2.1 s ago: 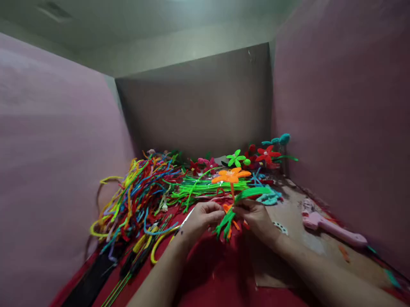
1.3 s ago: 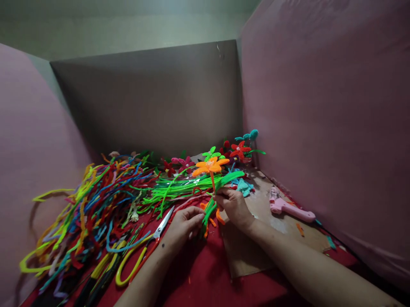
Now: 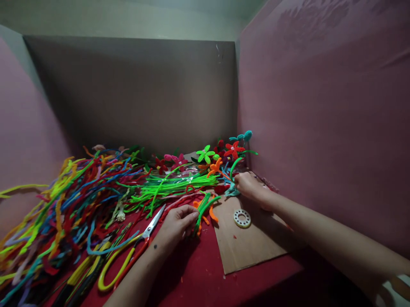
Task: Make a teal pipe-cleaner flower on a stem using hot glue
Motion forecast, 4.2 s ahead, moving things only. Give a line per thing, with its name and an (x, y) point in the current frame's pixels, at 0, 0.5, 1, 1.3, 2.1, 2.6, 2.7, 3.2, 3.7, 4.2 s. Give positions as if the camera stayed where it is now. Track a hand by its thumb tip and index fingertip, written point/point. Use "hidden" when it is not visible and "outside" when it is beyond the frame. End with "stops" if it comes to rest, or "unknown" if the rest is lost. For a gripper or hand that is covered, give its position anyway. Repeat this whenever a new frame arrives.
orange pipe-cleaner flower with stem and leaf: (217, 168) (224, 162) (227, 165) stops
left hand: (203, 212)/(199, 218) (202, 213)/(200, 218) (196, 207)/(193, 212) (192, 208)/(191, 212) (190, 215)/(192, 216) (187, 217)/(191, 217) (187, 216)/(191, 217) (125, 260)/(131, 259) outside outside
right hand: (238, 185)/(236, 186) (238, 181)/(239, 177) (240, 179)/(241, 177) (225, 191)/(225, 194) (209, 211)/(208, 213) (180, 254)/(189, 258) (182, 261)/(193, 265) (189, 261)/(203, 268) stops

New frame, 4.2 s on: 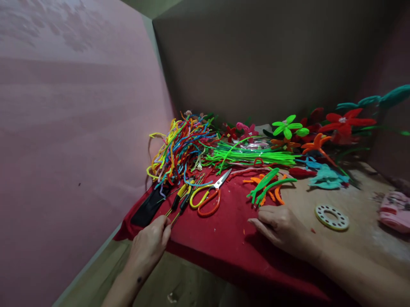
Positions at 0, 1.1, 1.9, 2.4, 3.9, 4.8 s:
short dark green stem wire: hidden hidden (155, 230) (152, 228) (268, 210) (271, 214)
left hand: (169, 224)/(169, 229) (193, 179)/(193, 182) (180, 185)/(181, 189) (160, 201)/(159, 206) (269, 187)/(267, 189) (267, 184)/(264, 190)
right hand: (253, 219)/(266, 232) (250, 224)/(262, 235) (252, 225)/(263, 236) (252, 225)/(263, 237) (265, 191)/(270, 198) (266, 191)/(268, 198)

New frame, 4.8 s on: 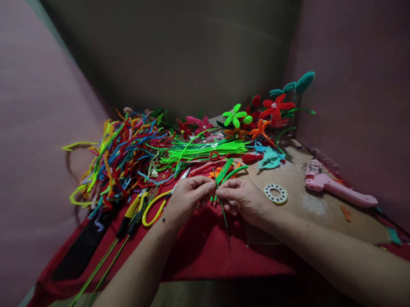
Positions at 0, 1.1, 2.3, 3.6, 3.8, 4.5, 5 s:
short dark green stem wire: (224, 215) (224, 217) (224, 214) (223, 206) stops
left hand: (216, 184)/(216, 189) (215, 184)/(216, 190) (214, 184)/(213, 186) (220, 192)/(222, 197) (224, 192)/(227, 198) (224, 192)/(222, 202) (222, 188)/(226, 202)
right hand: (216, 191)/(221, 197) (215, 193)/(220, 200) (216, 192)/(219, 200) (226, 177)/(227, 180) (225, 178)/(226, 181) (222, 182)/(224, 186) (224, 179)/(223, 182)

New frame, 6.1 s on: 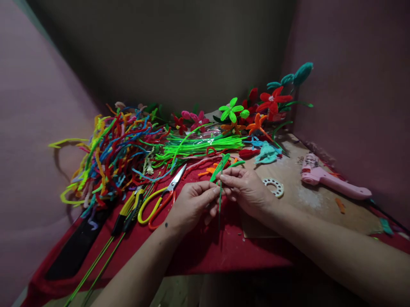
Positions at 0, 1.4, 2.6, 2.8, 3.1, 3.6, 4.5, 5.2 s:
bunch of teal pipe-cleaner petals: (268, 153) (268, 153) (268, 153) (268, 153) (268, 153) (268, 153) (264, 147) (254, 161)
bunch of green pipe-cleaner leaves: (220, 168) (220, 168) (220, 168) (220, 168) (223, 172) (217, 161) (215, 160) (217, 176)
bunch of orange pipe-cleaner petals: (212, 171) (212, 171) (212, 171) (212, 171) (212, 171) (221, 170) (221, 176) (221, 176)
left hand: (221, 188)/(226, 198) (220, 190)/(222, 200) (212, 179)/(209, 183) (220, 183)/(215, 173) (212, 177)/(210, 169) (211, 176)/(212, 163) (212, 174)/(212, 164) (198, 170)/(197, 174)
right hand: (219, 176)/(220, 179) (221, 176)/(222, 177) (238, 155)/(236, 158) (238, 153)/(236, 158) (229, 163)/(230, 172) (224, 182)/(220, 185) (259, 156)/(253, 158) (279, 152)/(264, 150)

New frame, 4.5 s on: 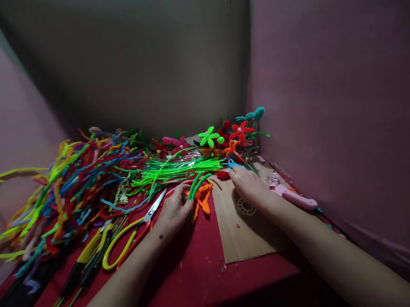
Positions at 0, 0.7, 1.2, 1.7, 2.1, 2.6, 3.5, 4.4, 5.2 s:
bunch of teal pipe-cleaner petals: (238, 171) (230, 183) (229, 187) (229, 185) (230, 181) stops
bundle of cream flower stamens: (122, 195) (122, 195) (122, 195) (122, 195) (122, 195) (123, 199) (123, 196) (118, 193) (156, 191)
bunch of green pipe-cleaner leaves: (196, 185) (197, 202) stops
left hand: (193, 199)/(193, 189) (179, 196)/(178, 201) (178, 212)/(176, 221) (179, 210)/(180, 218) (183, 205)/(184, 212) (125, 194)/(123, 196) (123, 189)/(120, 186) (121, 186)/(111, 190) (157, 186)/(154, 192)
right hand: (235, 179)/(231, 180) (249, 175)/(238, 173) (243, 179)/(232, 179) (238, 186)/(229, 188) (220, 208)/(209, 216) (192, 256)/(196, 265) (199, 246)/(194, 261) (201, 251)/(198, 254) (200, 214)/(188, 209)

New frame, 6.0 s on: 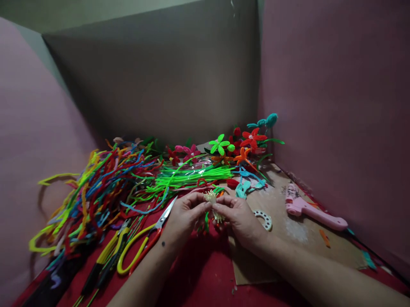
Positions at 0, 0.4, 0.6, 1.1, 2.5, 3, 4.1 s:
bundle of cream flower stamens: (214, 207) (212, 211) (212, 211) (213, 211) (213, 214) (215, 214) (212, 217)
single cream stamen strand: hidden hidden hidden hidden hidden (190, 197) (213, 267)
left hand: (213, 204)/(210, 206) (204, 198)/(203, 196) (204, 198)/(202, 200) (205, 200)/(205, 201) (205, 201)/(205, 203) (183, 190)/(182, 193) (205, 203)/(202, 209)
right hand: (211, 205)/(212, 207) (210, 206)/(212, 210) (210, 209)/(211, 211) (210, 206)/(211, 210) (210, 211)/(210, 215) (209, 211)/(213, 214) (208, 214)/(212, 221)

